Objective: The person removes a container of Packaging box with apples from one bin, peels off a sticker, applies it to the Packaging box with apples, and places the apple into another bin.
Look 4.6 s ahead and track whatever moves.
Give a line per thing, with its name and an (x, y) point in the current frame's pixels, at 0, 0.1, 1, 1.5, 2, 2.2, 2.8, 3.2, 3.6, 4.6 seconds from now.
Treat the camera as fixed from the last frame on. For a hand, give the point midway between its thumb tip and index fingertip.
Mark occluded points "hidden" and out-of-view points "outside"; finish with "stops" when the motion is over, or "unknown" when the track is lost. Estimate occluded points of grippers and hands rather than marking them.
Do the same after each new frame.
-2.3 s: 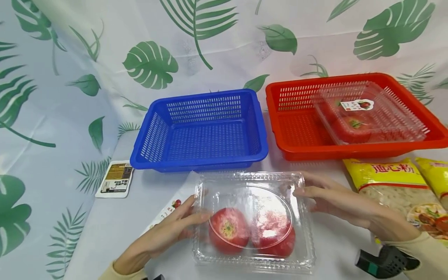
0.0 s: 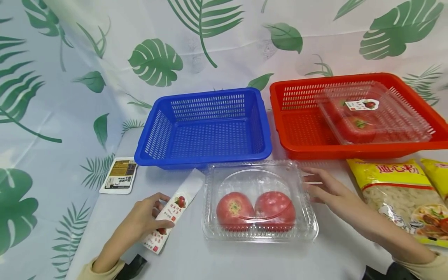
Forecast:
white sticker backing strip: (175, 210) (175, 212) (229, 195) (233, 192) (231, 194) (230, 194) (221, 191) (168, 193) (165, 210) (164, 201)
apple label sticker: (177, 207) (177, 208) (239, 185) (242, 182) (243, 185) (243, 185) (250, 175) (257, 178) stops
left hand: (181, 213) (182, 214) (245, 192) (246, 186) (247, 185) (247, 185) (224, 196) (173, 199) (170, 210) (188, 194)
right hand: (310, 177) (313, 179) (249, 206) (251, 194) (247, 189) (248, 188) (264, 178) (270, 179) (271, 183) (269, 180)

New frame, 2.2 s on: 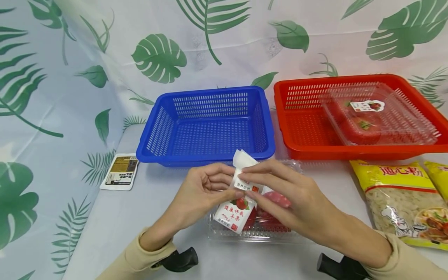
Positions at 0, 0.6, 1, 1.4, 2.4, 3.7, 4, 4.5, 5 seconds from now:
white sticker backing strip: (238, 194) (226, 191) (171, 191) (166, 208) (168, 199) stops
apple label sticker: (250, 185) (257, 176) (264, 179) (262, 180) (262, 180) (255, 188) (256, 193) (255, 192) (255, 188)
left hand: (251, 185) (228, 195) (175, 197) (171, 208) (191, 192) (258, 186) (258, 189) (257, 193) (256, 186)
right hand: (253, 188) (270, 178) (276, 179) (276, 183) (273, 180) (265, 183) (263, 188) (263, 189) (260, 182)

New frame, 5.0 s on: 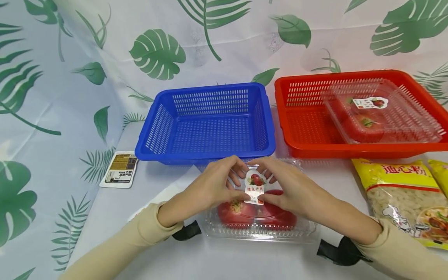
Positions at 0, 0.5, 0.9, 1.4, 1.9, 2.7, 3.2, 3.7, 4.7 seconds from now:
clear plastic box of two apples: (259, 201) (259, 201) (259, 201) (259, 201) (259, 201) (259, 201) (261, 201) (266, 217) (270, 208)
apple label sticker: (255, 187) (254, 188) (254, 189) (255, 188) (255, 188) (255, 188) (255, 188) (261, 208) (268, 190)
left hand: (256, 185) (257, 184) (255, 179) (252, 175) (253, 206) (221, 178) (222, 192) (225, 195) (223, 167)
right hand: (259, 181) (256, 175) (257, 173) (264, 174) (270, 204) (314, 177) (313, 185) (310, 180) (321, 199)

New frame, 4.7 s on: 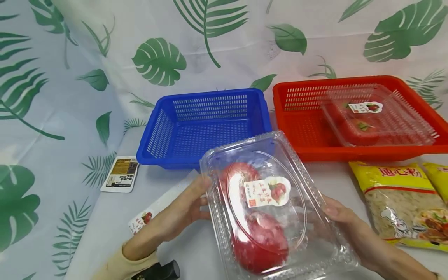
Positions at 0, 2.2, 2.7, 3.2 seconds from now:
clear plastic box of two apples: (270, 210) (327, 101) (327, 107) (324, 108)
apple label sticker: (267, 192) (324, 88) (321, 94) (319, 98)
left hand: (223, 170) (299, 135) stops
right hand: (319, 200) (359, 88) (355, 90) (361, 92)

